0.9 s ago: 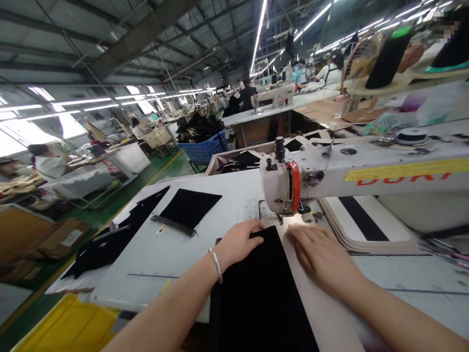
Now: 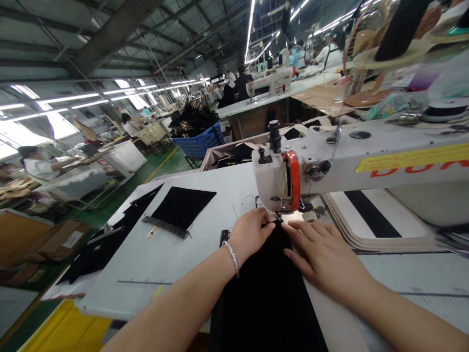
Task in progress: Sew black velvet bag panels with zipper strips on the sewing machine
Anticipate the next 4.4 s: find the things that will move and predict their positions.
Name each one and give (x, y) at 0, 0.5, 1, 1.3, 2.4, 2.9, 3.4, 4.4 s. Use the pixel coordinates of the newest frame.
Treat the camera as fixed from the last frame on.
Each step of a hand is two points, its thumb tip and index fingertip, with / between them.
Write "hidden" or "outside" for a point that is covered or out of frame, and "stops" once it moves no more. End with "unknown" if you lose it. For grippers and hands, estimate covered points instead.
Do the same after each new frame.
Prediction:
black velvet panel with zipper strip: (264, 298) (264, 298) (265, 298) (262, 298) (256, 267) (255, 256) (253, 235) (246, 197)
beige bag panel: (326, 311) (328, 312) (329, 312) (326, 310) hidden hidden hidden (294, 220)
left hand: (273, 225)/(270, 223) (274, 221)/(269, 222) (277, 241)/(283, 233) (274, 236)/(282, 229) (298, 329)/(307, 284) (300, 346)/(305, 319) (289, 302)/(299, 293) (278, 236)/(282, 232)

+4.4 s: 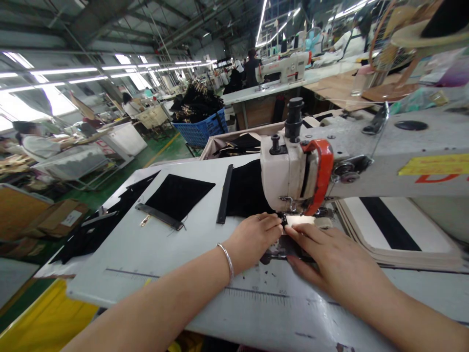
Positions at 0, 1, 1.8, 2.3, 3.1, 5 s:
black velvet panel with zipper strip: (247, 191) (237, 188) (241, 162) (243, 146) stops
beige bag panel with black stripe: (388, 224) (388, 224) (388, 224) (388, 232) (375, 211) (317, 332)
left hand: (280, 237)/(284, 233) (270, 222)/(284, 223) unknown
right hand: (296, 256)/(288, 232) (295, 249)/(286, 226) (305, 237)/(297, 230) (354, 245)/(367, 212) (348, 221)/(352, 203) unknown

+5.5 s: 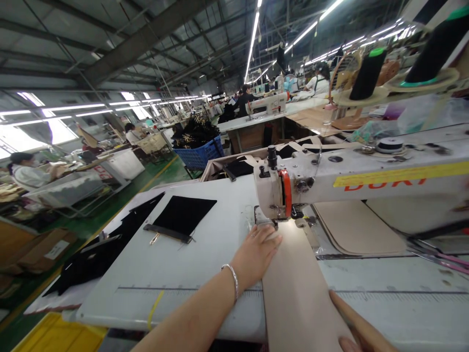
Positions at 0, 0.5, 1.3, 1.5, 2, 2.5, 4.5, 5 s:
black velvet panel with zipper strip: (182, 216) (180, 213) (213, 313) (202, 307) (256, 304) (264, 298) (256, 277) (251, 258)
beige bag panel with black stripe: (299, 288) (299, 293) (298, 301) (297, 303) (317, 308) (317, 303) hidden hidden
left hand: (276, 251)/(284, 239) (205, 221)/(209, 215) (237, 262)/(231, 257) (206, 244)/(204, 233) (267, 241)/(269, 237) (268, 231)/(267, 232) (293, 317)/(297, 279) (290, 311)/(296, 287)

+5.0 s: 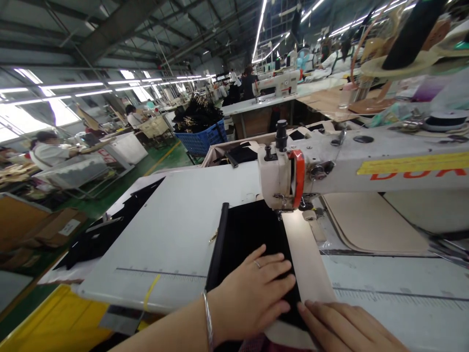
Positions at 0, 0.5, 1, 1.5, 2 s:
black velvet panel with zipper strip: (251, 249) (251, 229) (249, 208) (246, 191) (244, 187)
beige bag panel with black stripe: hidden (303, 241) (297, 228) (294, 217) (295, 217)
left hand: (290, 307)/(298, 282) (284, 294)/(294, 287) (278, 257)/(288, 252) (275, 230)/(282, 227) (270, 223)/(279, 223)

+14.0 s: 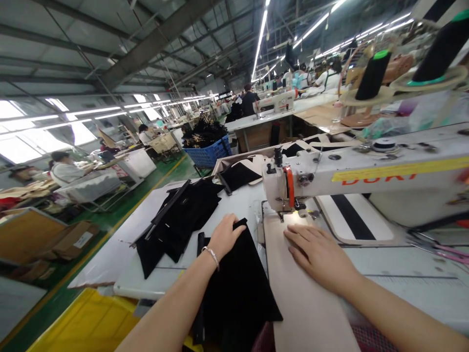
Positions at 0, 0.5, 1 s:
black velvet panel with zipper strip: (238, 284) (266, 291) (270, 286)
beige bag panel: (304, 288) (319, 288) (314, 277)
left hand: (243, 225)/(239, 226) (277, 228)/(280, 224) (279, 222)/(278, 223)

